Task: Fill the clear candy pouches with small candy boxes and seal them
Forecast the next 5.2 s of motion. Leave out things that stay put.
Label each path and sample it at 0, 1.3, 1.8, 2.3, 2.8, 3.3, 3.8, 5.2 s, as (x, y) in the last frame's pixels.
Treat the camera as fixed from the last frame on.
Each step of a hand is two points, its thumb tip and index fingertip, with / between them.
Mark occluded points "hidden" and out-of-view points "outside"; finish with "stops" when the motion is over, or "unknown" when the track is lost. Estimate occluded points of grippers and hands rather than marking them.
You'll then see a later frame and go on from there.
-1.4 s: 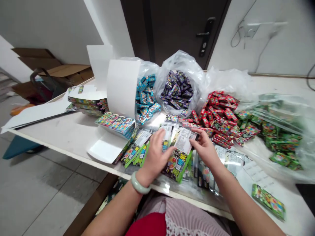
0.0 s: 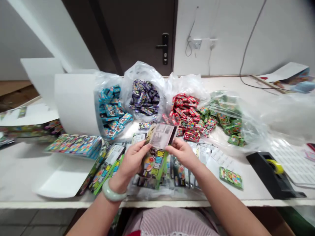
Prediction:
clear candy pouch with black and green card: (161, 136) (167, 186) (166, 187) (160, 184) (163, 181) (168, 187) (171, 180) (167, 186)
left hand: (153, 145)/(154, 143) (157, 166)/(158, 161) (160, 164)/(158, 163) (159, 163)/(155, 165) (158, 167)/(160, 165) (161, 166)/(163, 166) (162, 158)/(161, 158) (169, 164)/(168, 162)
right hand: (163, 150)/(161, 144) (177, 167)/(175, 160) (175, 164)/(176, 165) (167, 161)/(170, 166) (172, 168)/(168, 171) (177, 165)/(174, 166) (231, 153)/(227, 152) (169, 158)/(173, 162)

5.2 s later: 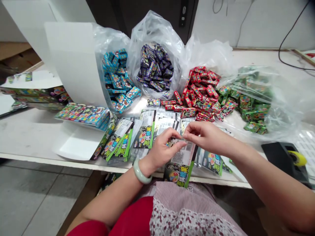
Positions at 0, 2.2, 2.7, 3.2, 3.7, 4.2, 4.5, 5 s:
clear candy pouch with black and green card: (180, 163) hidden hidden hidden (167, 136) (168, 131) (170, 132) (168, 133)
small green candy box: hidden hidden hidden (249, 96) (243, 101) (199, 123) (197, 132) (202, 133)
clear plastic bag of green candy boxes: (256, 102) (257, 99) (247, 99) (253, 106) stops
right hand: (183, 136)/(188, 141) (258, 87)/(261, 86) (263, 75)/(265, 75) (244, 95)/(251, 90) (254, 93)/(248, 92) (207, 125)/(209, 125) (206, 143)/(203, 132) (202, 144)/(197, 121)

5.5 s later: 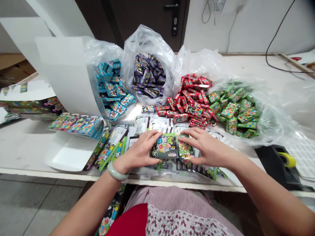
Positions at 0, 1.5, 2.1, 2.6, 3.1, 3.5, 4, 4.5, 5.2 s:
clear candy pouch with black and green card: (163, 146) (150, 137) (154, 143) (154, 147) (147, 141) (137, 136) (130, 133) (136, 142) (141, 140)
small red candy box: hidden (182, 127) (188, 137) (174, 147) hidden hidden hidden hidden hidden
small purple candy box: hidden hidden hidden hidden hidden (145, 92) (158, 108) (163, 129) hidden
left hand: (160, 161)/(164, 133) (151, 149)/(147, 125) (153, 156)/(154, 132) (152, 162)/(155, 135) (147, 155)/(145, 128) (139, 152)/(131, 124) (132, 145)/(124, 123) (137, 154)/(134, 132) (142, 155)/(137, 131)
right hand: (189, 158)/(176, 141) (190, 130)/(185, 128) (185, 147)/(185, 129) (180, 155)/(166, 141) (164, 142)/(157, 132) (146, 95)/(146, 92) (159, 111)/(157, 110) (164, 136)/(160, 120) (151, 143)/(145, 123)

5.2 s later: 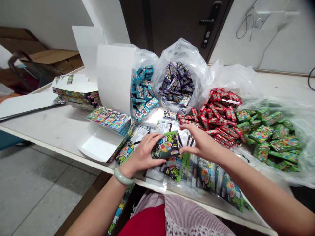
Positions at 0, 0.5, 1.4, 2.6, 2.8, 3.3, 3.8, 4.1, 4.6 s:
clear candy pouch with black and green card: (166, 146) (156, 142) (153, 139) (174, 154) (173, 151) (189, 178) (192, 181) (192, 182) (193, 186)
small blue candy box: (152, 103) (152, 103) (195, 139) (191, 155) (188, 151) (193, 153) (194, 156) (195, 158) (195, 163)
left hand: (165, 160)/(165, 136) (157, 159)/(153, 132) (155, 151)/(153, 130) (171, 171)/(175, 144) (171, 165)/(172, 140) (183, 165)/(177, 143) (184, 164)/(185, 153) (186, 155)/(187, 152) (192, 159)/(189, 159)
right hand: (179, 152)/(176, 130) (159, 109)/(158, 107) (193, 133)/(187, 134) (191, 166)/(183, 142) (187, 160)/(187, 140) (208, 158)/(214, 148) (207, 163)/(205, 157) (206, 160)/(206, 157) (200, 162)/(204, 161)

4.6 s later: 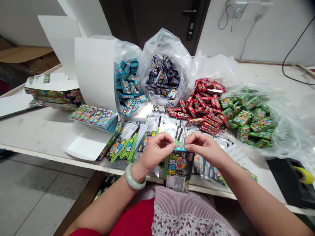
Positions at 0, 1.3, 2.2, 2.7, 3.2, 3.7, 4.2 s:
clear candy pouch with black and green card: (179, 169) (185, 168) (186, 165) (183, 169) (183, 166) (90, 115) hidden
small blue candy box: (180, 149) (186, 148) hidden hidden hidden hidden hidden
left hand: (177, 145)/(174, 146) (174, 151)/(179, 149) (180, 146)/(181, 145) (180, 147)/(182, 148) (185, 156)/(182, 145) (78, 118)/(78, 107) (129, 135)/(128, 119)
right hand: (184, 147)/(188, 146) (195, 156)/(192, 152) (246, 154)/(245, 157) (185, 144)/(189, 148) (184, 146)/(185, 146) (185, 143)/(183, 143) (171, 135)/(171, 130)

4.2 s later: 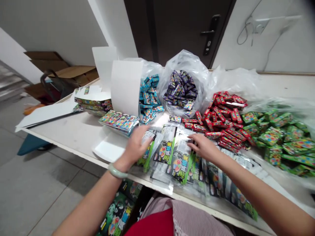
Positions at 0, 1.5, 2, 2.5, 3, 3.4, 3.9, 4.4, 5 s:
clear candy pouch with black and green card: (147, 148) (206, 131) (200, 142) (198, 175) (204, 193) (207, 193) (204, 194) (210, 191) (206, 184)
left hand: (149, 143)/(149, 128) (195, 135)/(196, 132) (192, 151)/(191, 152) (196, 152)/(191, 138) (195, 160)/(195, 160) (199, 164)/(200, 163) (198, 162)/(197, 166) (200, 165)/(202, 165) (197, 154)/(197, 154)
right hand: (189, 146)/(187, 141) (211, 145)/(208, 130) (204, 150)/(204, 143) (214, 171)/(217, 153) (220, 169)/(218, 170) (218, 170)/(220, 171) (215, 167)/(215, 171) (219, 169)/(217, 169) (274, 172)/(270, 172)

